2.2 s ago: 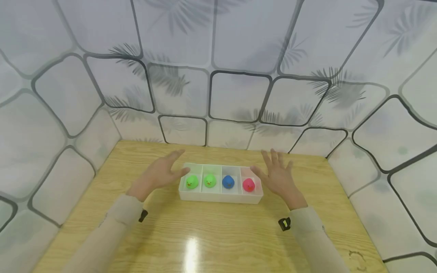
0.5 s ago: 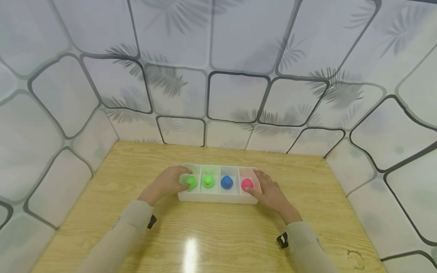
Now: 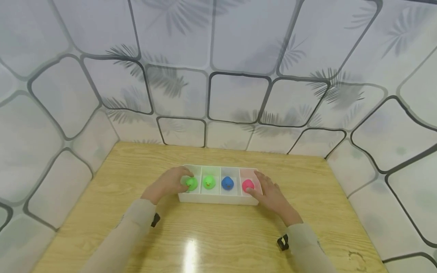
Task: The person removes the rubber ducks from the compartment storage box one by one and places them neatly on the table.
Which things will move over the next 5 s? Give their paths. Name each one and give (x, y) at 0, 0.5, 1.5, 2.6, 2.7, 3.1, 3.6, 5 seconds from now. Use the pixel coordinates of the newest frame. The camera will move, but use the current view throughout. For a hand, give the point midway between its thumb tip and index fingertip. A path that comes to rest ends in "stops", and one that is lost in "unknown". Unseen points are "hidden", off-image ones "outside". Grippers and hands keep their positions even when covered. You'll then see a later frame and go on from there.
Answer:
green rubber duck: (192, 184) (192, 183) (192, 178) (176, 166) (174, 166) (170, 168) (168, 171) (168, 172)
left hand: (190, 182) (191, 183) (193, 178) (175, 165) (174, 166) (169, 168) (168, 170) (168, 172)

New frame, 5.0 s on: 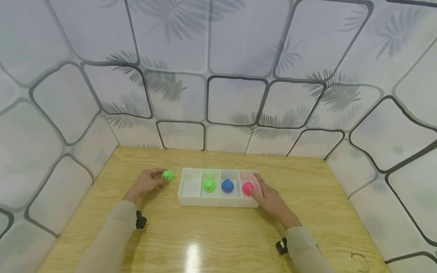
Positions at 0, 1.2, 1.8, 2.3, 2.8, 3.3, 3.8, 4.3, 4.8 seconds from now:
left hand: (168, 175) (180, 164) (198, 172) (206, 176) (208, 180) (210, 184) (210, 186) stops

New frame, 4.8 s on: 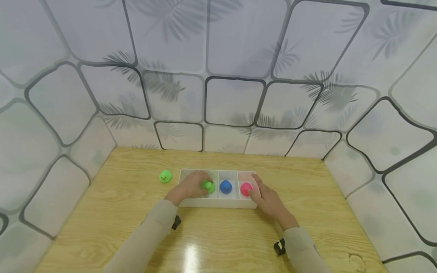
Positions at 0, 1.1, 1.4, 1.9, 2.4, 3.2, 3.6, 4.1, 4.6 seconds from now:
green rubber duck: (209, 187) (202, 175) (198, 173) (186, 170) (173, 169) (155, 171) (151, 171) stops
left hand: (210, 188) (205, 176) (200, 174) (188, 170) (176, 169) (158, 170) (153, 170) (150, 172) (150, 173)

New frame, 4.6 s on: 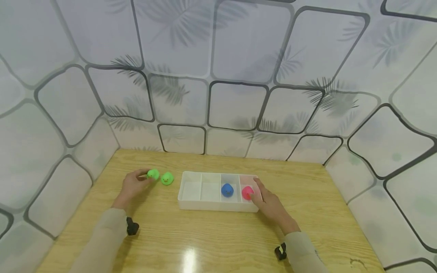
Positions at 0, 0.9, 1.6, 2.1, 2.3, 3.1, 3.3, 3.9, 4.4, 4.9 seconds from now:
left hand: (153, 175) (154, 176) (152, 172) (169, 160) (180, 163) (208, 171) (215, 174) (227, 182) (229, 188) (230, 188)

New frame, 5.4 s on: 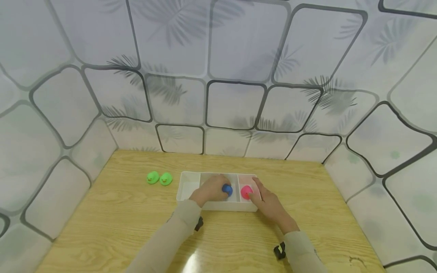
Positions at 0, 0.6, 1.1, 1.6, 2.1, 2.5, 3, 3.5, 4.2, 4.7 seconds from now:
blue rubber duck: (227, 190) (229, 189) (229, 186) (226, 179) (217, 173) (208, 170) (192, 168) (176, 169) (157, 169) (146, 170)
left hand: (229, 191) (231, 191) (233, 188) (230, 182) (220, 173) (211, 170) (194, 169) (178, 168) (158, 168) (147, 169)

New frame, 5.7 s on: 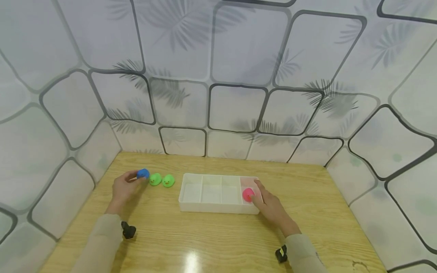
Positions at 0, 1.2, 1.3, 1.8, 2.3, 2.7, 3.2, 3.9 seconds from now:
left hand: (142, 175) (141, 177) (141, 178) (139, 171) (157, 161) (177, 163) (194, 165) (223, 176)

